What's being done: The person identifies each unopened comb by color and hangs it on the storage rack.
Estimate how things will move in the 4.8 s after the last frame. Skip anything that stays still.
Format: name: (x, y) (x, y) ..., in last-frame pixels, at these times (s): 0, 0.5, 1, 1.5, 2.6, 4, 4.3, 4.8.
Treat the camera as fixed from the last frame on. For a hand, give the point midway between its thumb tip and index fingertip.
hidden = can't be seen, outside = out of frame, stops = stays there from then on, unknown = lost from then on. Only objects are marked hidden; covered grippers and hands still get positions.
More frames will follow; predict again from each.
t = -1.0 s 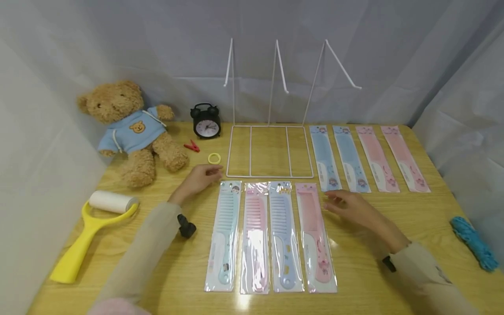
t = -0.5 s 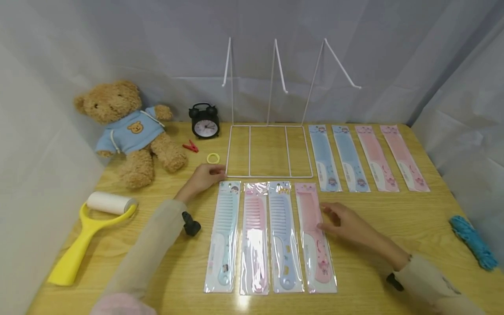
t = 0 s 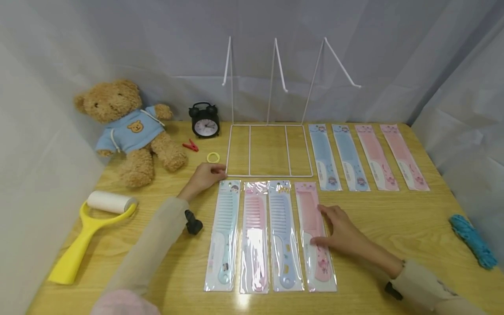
packaged pink fine-tooth comb: (314, 234) (315, 233) (318, 232) (318, 232) (320, 231) (317, 220) (307, 204) (280, 182)
right hand: (306, 220) (304, 222) (307, 221) (307, 221) (307, 224) (311, 214) (302, 202) (281, 185)

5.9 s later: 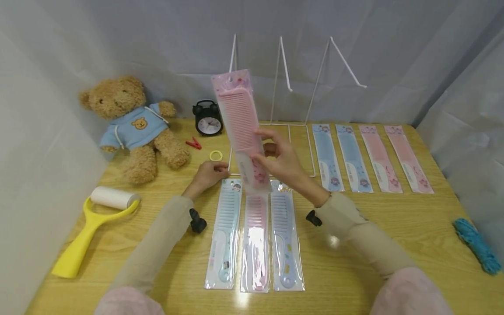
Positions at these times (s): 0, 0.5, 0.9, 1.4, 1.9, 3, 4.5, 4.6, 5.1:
packaged pink fine-tooth comb: (245, 136) (242, 138) (245, 125) (245, 113) (240, 106) (243, 98) (234, 95) stops
right hand: (248, 146) (244, 145) (246, 130) (246, 117) (244, 108) (246, 107) (259, 129) (262, 135) (266, 156)

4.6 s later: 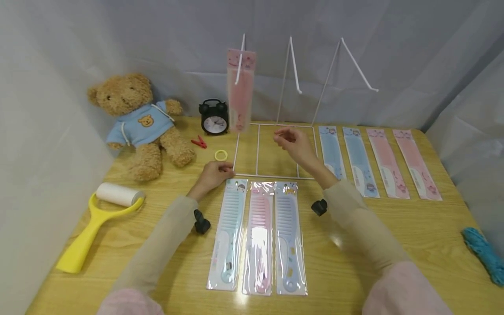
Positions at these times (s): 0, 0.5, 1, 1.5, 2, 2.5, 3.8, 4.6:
packaged lavender-blue wide-tooth comb: (289, 236) (289, 236) (289, 236) (289, 236) (289, 236) (290, 235) (304, 233) (307, 214)
right hand: (268, 136) (271, 158) (280, 182) (284, 206) (283, 215) (280, 225) (294, 222) (300, 210)

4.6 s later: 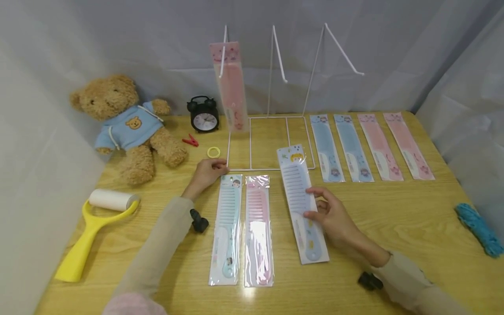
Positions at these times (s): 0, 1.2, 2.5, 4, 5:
packaged lavender-blue wide-tooth comb: (303, 205) (291, 142) (280, 114) (276, 93) (274, 91)
right hand: (296, 201) (288, 150) (277, 122) (277, 105) (282, 116)

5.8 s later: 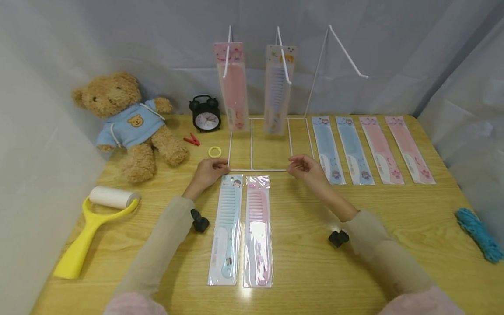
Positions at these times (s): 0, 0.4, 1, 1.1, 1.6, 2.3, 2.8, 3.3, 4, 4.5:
packaged pink wide-tooth comb: (257, 230) (257, 230) (257, 230) (257, 230) (258, 229) (267, 227) (267, 226) (271, 224) (277, 220) (273, 198)
right hand: (281, 164) (271, 191) (257, 213) (255, 215) (251, 219) (260, 218) (259, 218) (263, 216) (271, 211) (268, 193)

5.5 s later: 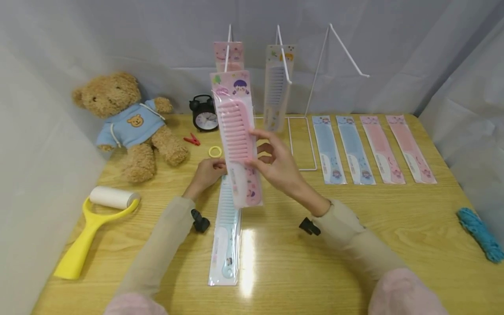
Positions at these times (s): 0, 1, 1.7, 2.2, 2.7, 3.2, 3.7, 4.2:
packaged pink wide-tooth comb: (239, 143) (234, 138) (235, 137) (234, 135) (235, 125) (236, 113) (234, 105) (234, 102)
right hand: (242, 147) (237, 141) (236, 140) (236, 138) (236, 129) (237, 118) stops

